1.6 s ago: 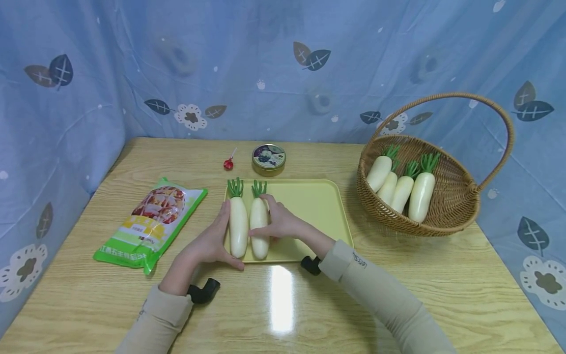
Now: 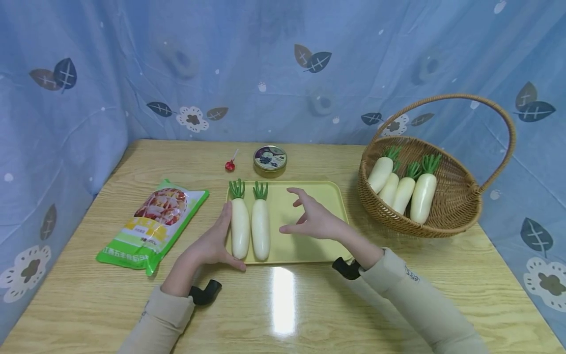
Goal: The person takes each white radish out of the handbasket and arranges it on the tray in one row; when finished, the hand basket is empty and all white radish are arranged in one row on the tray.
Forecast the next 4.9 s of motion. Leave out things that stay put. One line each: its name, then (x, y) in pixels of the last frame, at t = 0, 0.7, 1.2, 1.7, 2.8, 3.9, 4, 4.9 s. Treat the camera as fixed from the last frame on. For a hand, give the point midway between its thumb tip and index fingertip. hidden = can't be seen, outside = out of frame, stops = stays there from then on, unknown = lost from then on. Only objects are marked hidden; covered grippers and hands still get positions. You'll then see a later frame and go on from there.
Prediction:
right hand: (285, 209) (310, 201) (330, 194) (350, 181) (385, 159) (388, 147) (388, 146) (385, 155)

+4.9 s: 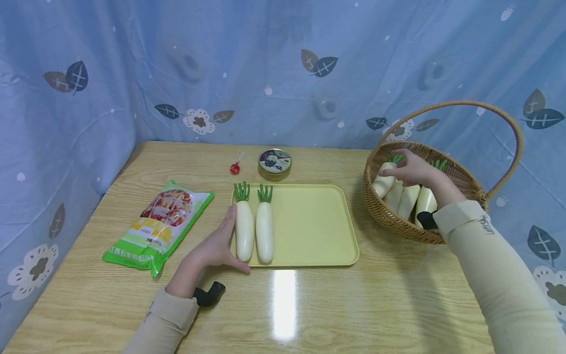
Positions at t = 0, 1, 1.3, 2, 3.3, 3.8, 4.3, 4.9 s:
white radish with green top: (385, 178) (384, 179) (384, 178) (385, 178) (397, 174) (402, 176) (402, 183) (405, 191)
right hand: (390, 160) (385, 166) (383, 167) (386, 168) (397, 159) (403, 161) (402, 165) (406, 173)

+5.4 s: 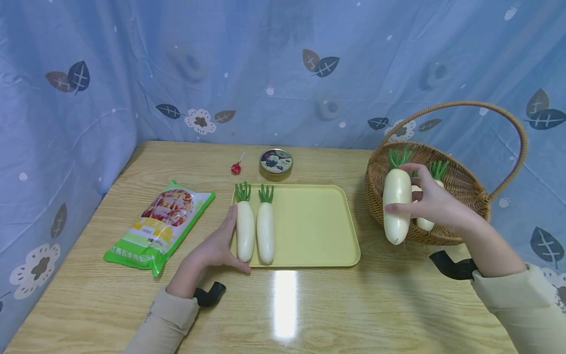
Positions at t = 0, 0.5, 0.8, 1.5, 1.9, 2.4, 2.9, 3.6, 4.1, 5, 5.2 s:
white radish with green top: (397, 204) (380, 214) (368, 220) (340, 229) (327, 234) (314, 235) (304, 233) (292, 232) (285, 232) stops
right hand: (398, 184) (380, 195) (367, 202) (338, 215) (325, 221) (311, 223) (301, 221) (290, 219) (282, 218) stops

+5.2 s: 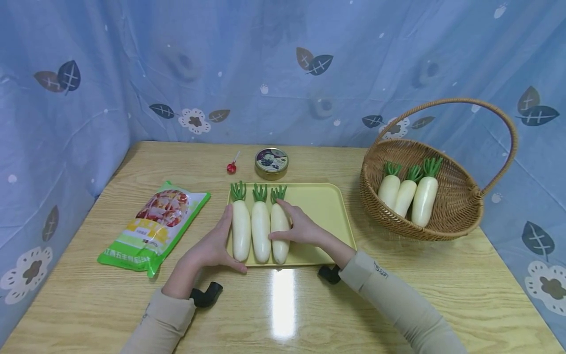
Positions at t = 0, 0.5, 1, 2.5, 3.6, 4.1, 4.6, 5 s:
right hand: (274, 217) (277, 214) (280, 213) (307, 209) (343, 201) (361, 196) (383, 192) (398, 192)

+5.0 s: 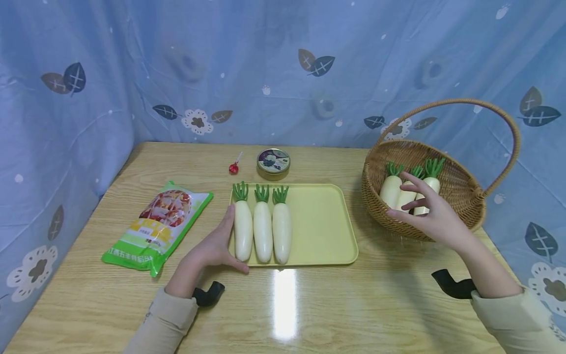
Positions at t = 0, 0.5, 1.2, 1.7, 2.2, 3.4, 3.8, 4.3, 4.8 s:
right hand: (400, 192) (412, 194) (421, 192) (425, 189) (428, 185) (428, 188) (429, 191) (430, 191) (436, 186)

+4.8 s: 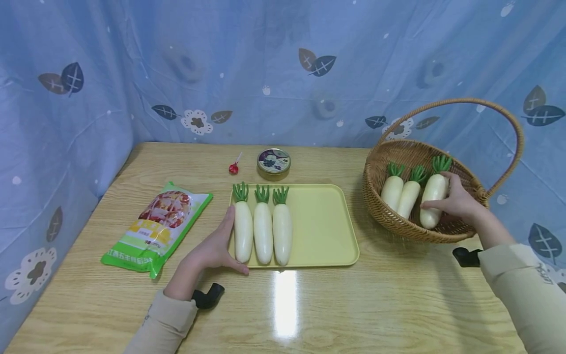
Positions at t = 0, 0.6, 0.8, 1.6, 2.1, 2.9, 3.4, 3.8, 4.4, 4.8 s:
white radish with green top: (433, 199) (438, 192) (440, 190) (431, 184) (416, 188) (393, 198) (363, 215) (344, 222) (328, 224) (318, 223)
right hand: (438, 187) (446, 179) (447, 177) (439, 169) (424, 175) (399, 184) (363, 201) (343, 210) (327, 213) (317, 213)

